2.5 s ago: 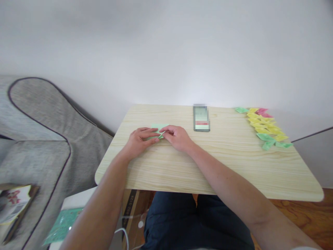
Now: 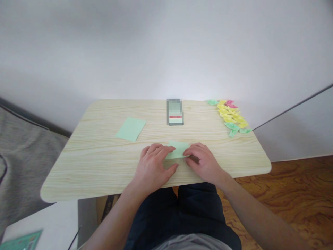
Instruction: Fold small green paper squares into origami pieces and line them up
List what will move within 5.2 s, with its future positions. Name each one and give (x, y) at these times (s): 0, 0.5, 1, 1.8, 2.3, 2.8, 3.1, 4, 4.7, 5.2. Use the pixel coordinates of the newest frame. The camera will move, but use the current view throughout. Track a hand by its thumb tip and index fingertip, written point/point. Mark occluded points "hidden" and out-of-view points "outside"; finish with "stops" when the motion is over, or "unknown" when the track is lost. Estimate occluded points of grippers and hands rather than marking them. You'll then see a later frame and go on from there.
left hand: (176, 165)/(176, 151) (171, 155)/(169, 143) (168, 150)/(169, 140) (169, 148)/(169, 141) (171, 149)/(170, 143) stops
right hand: (187, 159)/(184, 157) (183, 149)/(183, 149) (182, 147)/(183, 148) (181, 145)/(182, 147) (181, 146)/(182, 147) (182, 145)/(183, 146) (184, 144)/(182, 138) (183, 144)/(184, 138) (181, 149)/(184, 144) (190, 150)/(185, 144)

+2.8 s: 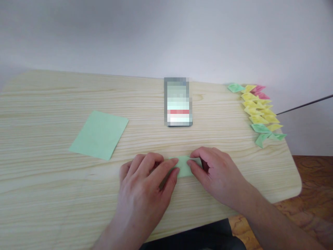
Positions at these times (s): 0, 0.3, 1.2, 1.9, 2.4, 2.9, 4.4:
small green paper square: (184, 166) (184, 165) (184, 165) (185, 164) (188, 167) (190, 168) (197, 184)
left hand: (173, 171)/(177, 163) (173, 171)/(177, 163) (174, 172)/(176, 162) (178, 172)/(176, 161) (176, 175)/(176, 161) (181, 182)/(183, 168) (186, 186)/(188, 183)
right hand: (191, 162)/(192, 163) (194, 161)/(191, 149) (193, 160)/(194, 150) (190, 170)/(195, 159) (204, 172)/(197, 161) (203, 176)/(197, 163) (212, 199)/(206, 204)

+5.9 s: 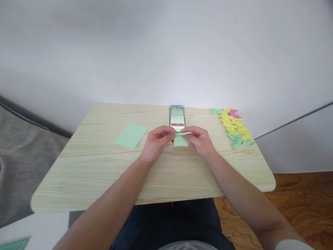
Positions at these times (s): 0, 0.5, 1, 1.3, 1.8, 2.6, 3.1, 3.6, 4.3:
small green paper square: (181, 139) (180, 139) (183, 135) (178, 133) (181, 138) (180, 140) (180, 141) (184, 141) (185, 144)
left hand: (176, 136)/(176, 133) (175, 136)/(175, 134) (179, 135)/(178, 136) (176, 133)/(173, 132) (179, 136)/(178, 137) (177, 135)/(177, 140) (177, 134)/(178, 142) (182, 141)/(180, 145) (185, 147)/(185, 150)
right hand: (182, 136)/(181, 132) (184, 139)/(179, 135) (192, 135)/(182, 132) (186, 139)/(178, 135) (184, 135)/(183, 137) (182, 137)/(185, 141) (183, 137)/(184, 135) (186, 133)/(186, 132) (184, 134)/(186, 134)

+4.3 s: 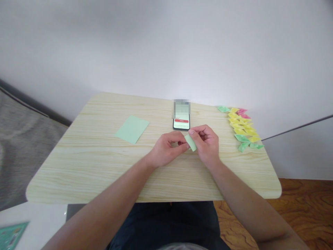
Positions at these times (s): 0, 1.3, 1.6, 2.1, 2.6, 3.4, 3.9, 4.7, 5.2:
small green paper square: (190, 142) (187, 137) (186, 138) (186, 138) (185, 139) (183, 137) (181, 134) (188, 136) (190, 142)
left hand: (190, 146)/(190, 148) (184, 134)/(183, 135) (185, 135)/(184, 136) (184, 134)/(184, 136) (182, 132)/(183, 136) (180, 131)/(181, 134) (178, 128)/(178, 131) (184, 138)/(181, 143) (184, 139)/(184, 136)
right hand: (190, 132)/(192, 132) (192, 135)/(192, 134) (192, 134)/(192, 134) (192, 135)/(192, 135) (191, 135)/(191, 134) (189, 135)/(190, 140) (185, 137)/(184, 142) (192, 131)/(191, 135) (189, 135)/(188, 137)

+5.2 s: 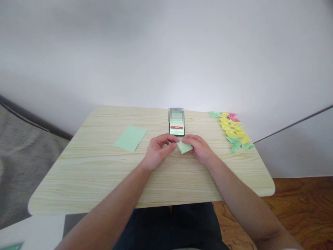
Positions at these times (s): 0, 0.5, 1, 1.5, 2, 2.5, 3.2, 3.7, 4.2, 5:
small green paper square: (184, 147) (186, 151) (184, 162) (179, 167) (178, 176) (175, 175) (175, 174) (175, 174) (175, 174) (178, 176)
left hand: (178, 144)/(178, 142) (182, 152)/(182, 146) (178, 161)/(181, 159) (174, 169)/(176, 161) (172, 184)/(179, 185) (169, 188)/(177, 186) (170, 189)/(176, 187) (170, 191)/(178, 185) (171, 192)/(178, 186) (171, 194)/(179, 187)
right hand: (182, 140)/(182, 142) (180, 143)/(179, 148) (180, 150)/(181, 158) (188, 184)/(182, 177) (186, 189)/(182, 188) (183, 179)/(183, 179) (182, 177)/(185, 178) (184, 176)/(185, 177) (183, 177)/(186, 177) (191, 182)/(188, 180)

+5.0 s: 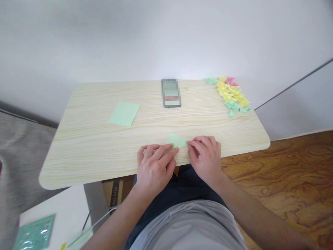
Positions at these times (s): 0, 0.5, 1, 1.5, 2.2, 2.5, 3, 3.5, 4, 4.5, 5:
small green paper square: (177, 142) (176, 147) (177, 148) (178, 150) (178, 148) (179, 145) stops
left hand: (173, 157)/(179, 151) (176, 165)/(182, 156) (171, 160)/(178, 153) (170, 160)/(179, 153) (174, 157)/(178, 154) (176, 152)/(177, 150) (177, 148)/(177, 149) (177, 148)/(176, 149) (176, 147)/(175, 149) stops
right hand: (190, 146)/(188, 144) (185, 149)/(183, 149) (183, 150)/(183, 147) (182, 148)/(183, 147) (184, 148)/(180, 146) (185, 149)/(183, 148) (186, 152)/(185, 153) (185, 152)/(185, 154) (185, 151)/(185, 153) (186, 157)/(182, 150) (187, 164)/(182, 155)

